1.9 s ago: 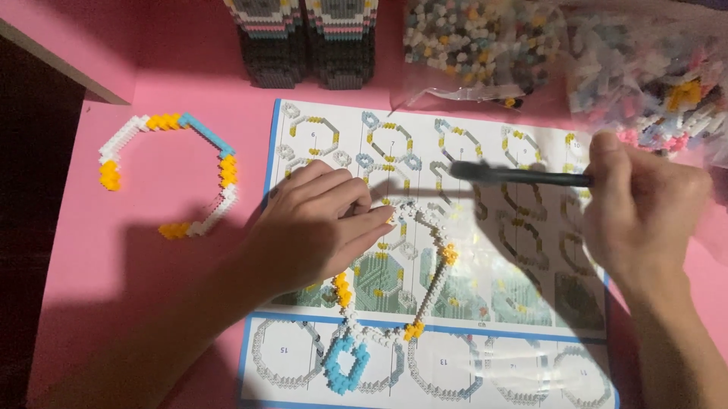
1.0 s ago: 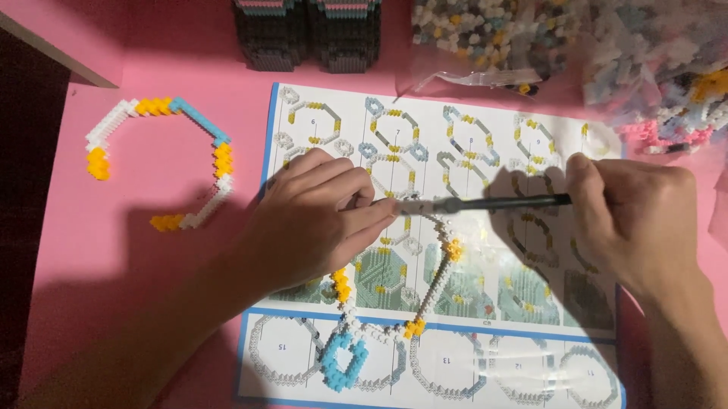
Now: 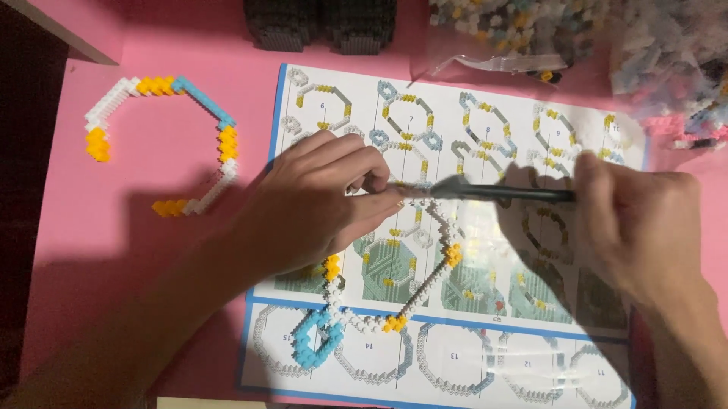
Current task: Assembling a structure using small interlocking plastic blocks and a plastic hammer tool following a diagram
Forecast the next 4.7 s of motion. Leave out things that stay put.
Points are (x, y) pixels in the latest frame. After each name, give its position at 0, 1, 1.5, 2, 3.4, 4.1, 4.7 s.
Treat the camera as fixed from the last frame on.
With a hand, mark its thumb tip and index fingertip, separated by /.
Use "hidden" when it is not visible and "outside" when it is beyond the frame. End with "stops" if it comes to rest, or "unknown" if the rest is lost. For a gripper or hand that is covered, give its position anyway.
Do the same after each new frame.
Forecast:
black plastic hammer: (519, 194) (533, 208) (541, 191) (525, 193) (524, 153) (505, 140) (503, 142)
white and yellow block ring with small blue loop: (383, 265) (384, 267) (383, 265) (383, 265) (380, 260) (355, 251) (351, 243)
left hand: (398, 199)/(379, 196) (399, 209)/(394, 201) (405, 202)/(382, 195) (402, 201)/(388, 198) (392, 220)/(386, 181) (390, 209)/(404, 211) (386, 189)/(386, 191)
right hand: (588, 162)/(616, 239) (590, 165)/(618, 225) (604, 153)/(634, 218) (585, 155)/(616, 224) (595, 156)/(584, 188) (555, 155)/(560, 142) (471, 246)/(491, 185)

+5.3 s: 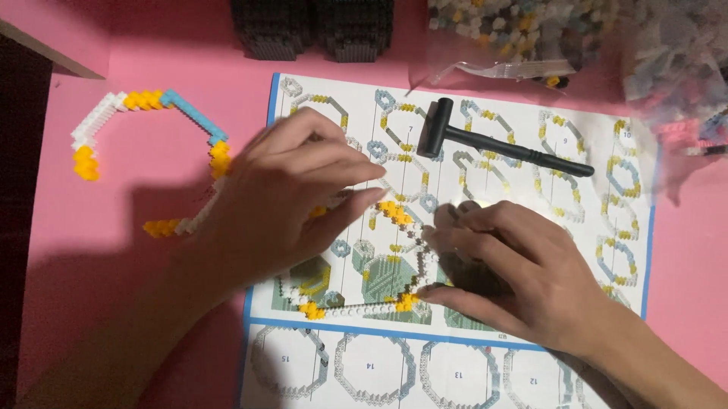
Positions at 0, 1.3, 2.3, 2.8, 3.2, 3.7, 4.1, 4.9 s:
white and yellow block ring with small blue loop: (347, 257) (342, 247) (341, 244) stops
left hand: (378, 191)/(380, 183) (382, 173)/(356, 162) (426, 292)/(452, 201) (432, 301)/(471, 226) (435, 307)/(474, 229) (437, 307)/(475, 229) (437, 307)/(477, 230) (427, 293)/(424, 213)
right hand: (427, 302)/(437, 235) (450, 260)/(414, 241) (452, 274)/(430, 240) (590, 113)/(593, 90) (565, 70)/(571, 47) (557, 80)/(556, 93) (542, 35)/(547, 18) (558, 167)/(559, 167)

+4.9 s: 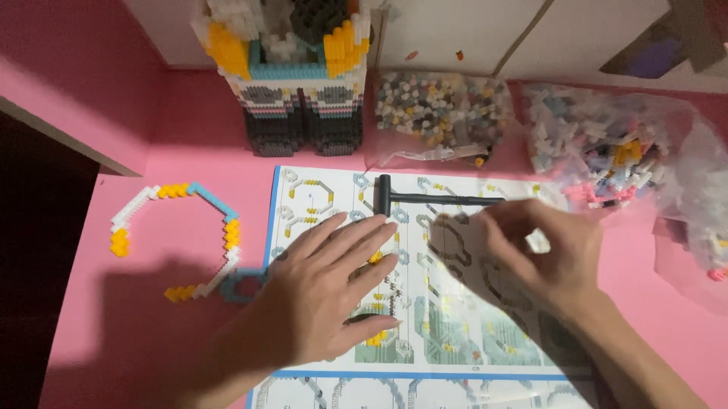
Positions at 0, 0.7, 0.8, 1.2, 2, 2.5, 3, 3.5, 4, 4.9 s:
white and yellow block ring with small blue loop: (328, 290) (320, 343) (321, 339) (338, 364) (359, 389) (359, 391) (358, 388) (359, 392) (354, 401) (348, 403)
tiny white block: hidden (444, 250) (445, 252) (445, 255) (419, 327) (411, 326) (413, 323) (416, 321) (412, 334) (406, 336)
left hand: (400, 319)/(392, 257) (382, 331)/(382, 279) (374, 313)/(373, 287) (372, 314)/(374, 287) (396, 339)/(408, 361) (395, 337)/(409, 354) (392, 331)/(406, 344) (397, 334)/(406, 355) (400, 343)/(402, 369) (399, 344)/(401, 373)
right hand: (482, 218)/(484, 218) (446, 261)/(439, 248) (452, 259)/(441, 246) (451, 265)/(449, 258) (427, 334)/(417, 323) (419, 334)/(415, 328) (423, 331)/(405, 316) (427, 321)/(416, 320) (424, 334)/(411, 337) (417, 335)/(408, 342)

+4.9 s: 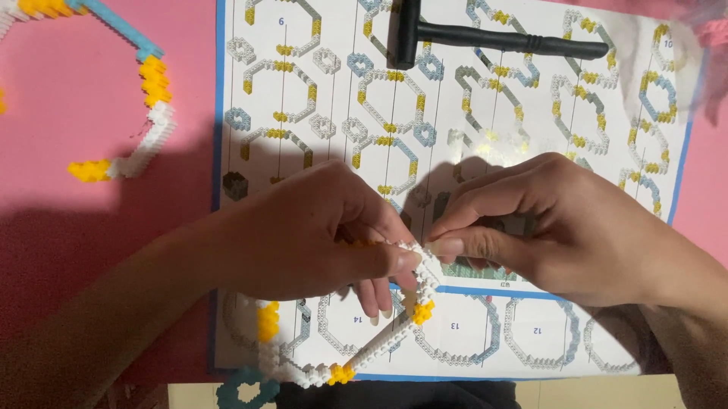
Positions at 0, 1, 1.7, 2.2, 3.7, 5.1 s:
black plastic hammer: (495, 41) (495, 41) (495, 41) (505, 57) (536, 53) (506, 70)
white and yellow block ring with small blue loop: (341, 312) (346, 318) (355, 281) (352, 271) (342, 275) (334, 264)
left hand: (415, 260)/(413, 295) (413, 253)/(409, 285) (404, 225)/(404, 198) (385, 213)/(369, 150) (400, 226)/(380, 215) (395, 209)/(377, 241)
right hand: (444, 250)/(427, 257) (430, 240)/(420, 245) (491, 182)/(503, 160) (562, 68)/(566, 37) (571, 66)/(603, 54) (551, 101)/(598, 53)

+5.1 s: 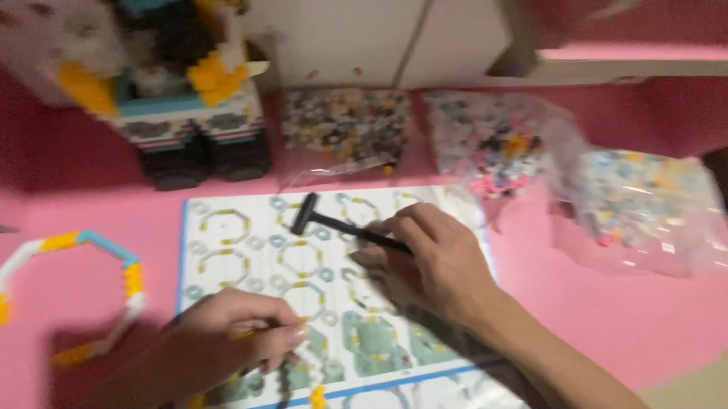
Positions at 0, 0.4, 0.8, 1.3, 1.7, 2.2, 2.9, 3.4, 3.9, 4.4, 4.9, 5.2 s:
white and yellow block ring with small blue loop: (262, 386) (266, 372) (267, 368) (268, 365) (269, 366) (268, 366) (267, 366) (267, 367) (265, 367) (265, 364) (267, 369) (269, 385)
left hand: (301, 334)/(293, 360) (300, 325)/(303, 348) (301, 318)/(304, 338) (305, 320)/(303, 342) (305, 321)/(299, 346) (304, 323)/(300, 341) (301, 323)/(298, 340) (303, 323)/(298, 341) (301, 321)/(296, 343) (299, 322)/(297, 340) (302, 326)/(294, 341) (299, 342)/(306, 314)
right hand: (365, 256)/(379, 231) (625, 265)/(623, 260) (610, 238)/(621, 219) (583, 213)/(588, 201) (579, 211)/(589, 195) (577, 210)/(595, 204) (575, 206)/(583, 196) (591, 215)/(599, 206) (594, 224)/(606, 230) (600, 236)/(616, 223) (610, 244)/(612, 248) (542, 318)/(543, 303)

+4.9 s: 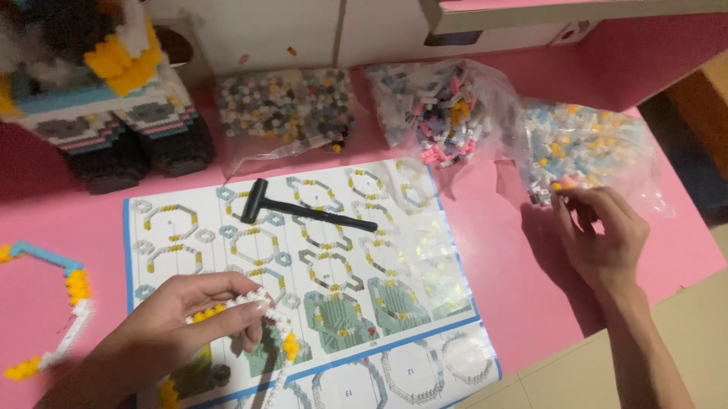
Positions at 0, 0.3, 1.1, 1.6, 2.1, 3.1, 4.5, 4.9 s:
white and yellow block ring with small blue loop: (230, 356) (235, 371) (218, 366) (216, 338) (216, 330) (226, 350) stops
small light blue block: hidden hidden (305, 265) (287, 287) (285, 295) (278, 305) (290, 307) (301, 313)
left hand: (262, 310)/(257, 325) (260, 325)/(270, 299) (256, 313)/(264, 341) (255, 298)/(253, 328) (250, 293)/(257, 318) (266, 320)/(273, 326) (261, 316)/(278, 307) (259, 312)/(279, 305)
right hand: (557, 195)/(560, 199) (496, 271)/(496, 257) (313, 274)/(309, 266) (290, 301)/(292, 287) (293, 298)/(290, 292) (281, 309)/(280, 298) (300, 302)/(294, 301) (308, 303)/(306, 309)

